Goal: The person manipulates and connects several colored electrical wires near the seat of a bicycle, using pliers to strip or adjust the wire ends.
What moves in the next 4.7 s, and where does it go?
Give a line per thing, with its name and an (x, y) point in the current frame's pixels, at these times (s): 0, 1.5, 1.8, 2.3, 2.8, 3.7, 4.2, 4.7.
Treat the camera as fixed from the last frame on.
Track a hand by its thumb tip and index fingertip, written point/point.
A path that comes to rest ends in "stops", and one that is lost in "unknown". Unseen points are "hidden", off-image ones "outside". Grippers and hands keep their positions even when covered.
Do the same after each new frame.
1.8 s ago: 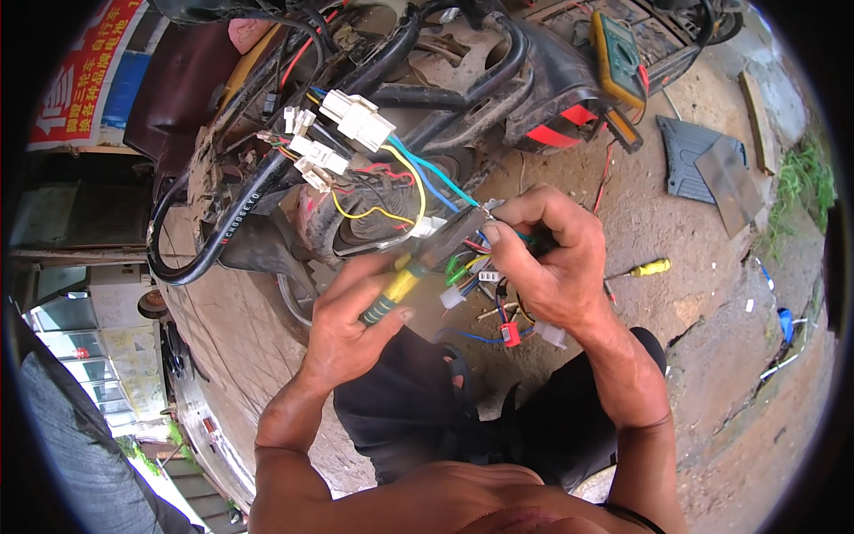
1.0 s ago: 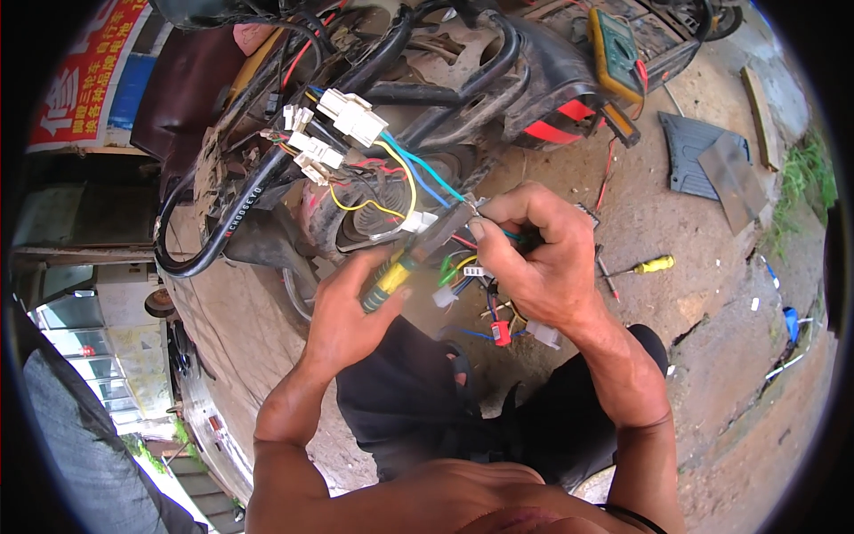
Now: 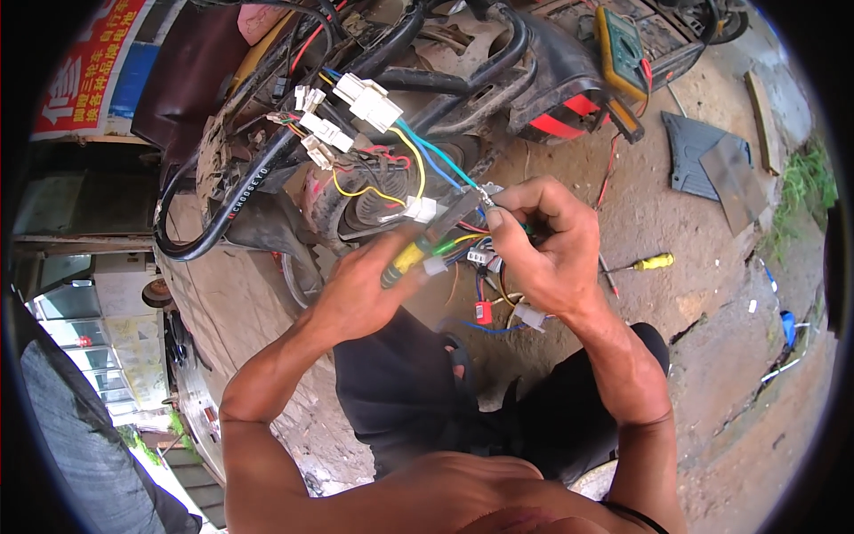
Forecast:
yellow and green handled pliers: (430, 238) (433, 247) (433, 247) (415, 318) (509, 351) (502, 331) stops
bundle of colored wires with white connectors: (442, 174) (440, 177) (439, 176) (447, 179) (457, 176) (459, 175) (466, 169) (452, 164)
left hand: (423, 272)/(416, 230) (422, 282)/(410, 258) (415, 276)/(410, 253) (416, 344)/(415, 308) (496, 359)/(497, 344) (420, 213)/(426, 174) (430, 204)/(431, 176) (467, 217)/(468, 196)
right hand: (492, 218)/(501, 212) (489, 222)/(507, 220) (488, 225)/(505, 222) (498, 211)/(511, 207) (506, 200)/(516, 198) (510, 194)/(520, 193) (512, 194)/(518, 186) (484, 179)/(469, 188)

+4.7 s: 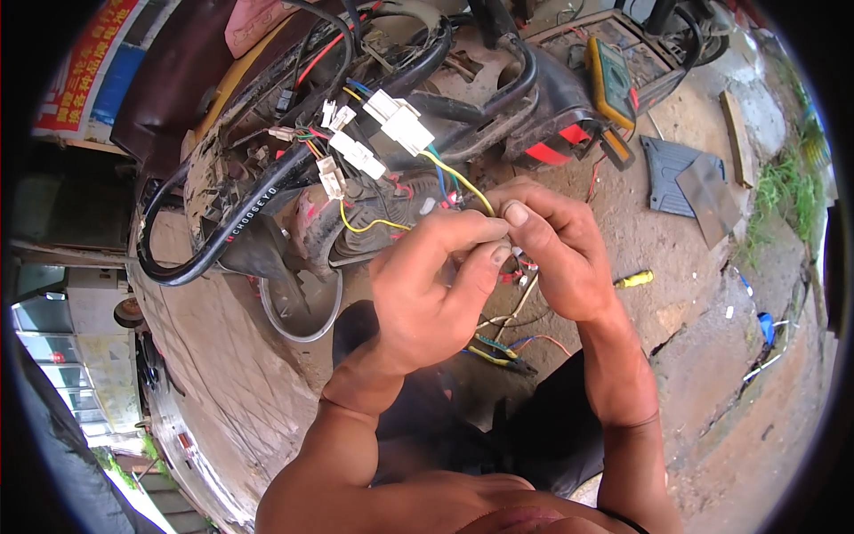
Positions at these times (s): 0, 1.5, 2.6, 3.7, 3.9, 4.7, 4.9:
bundle of colored wires with white connectors: (474, 194) (458, 196) (459, 194) (453, 192) stops
right hand: (506, 210)/(486, 218) (533, 232)/(536, 261) (532, 235)/(527, 240) (508, 244)/(526, 223) (506, 245)/(521, 237) (507, 243)/(522, 221) (507, 249)/(518, 243)

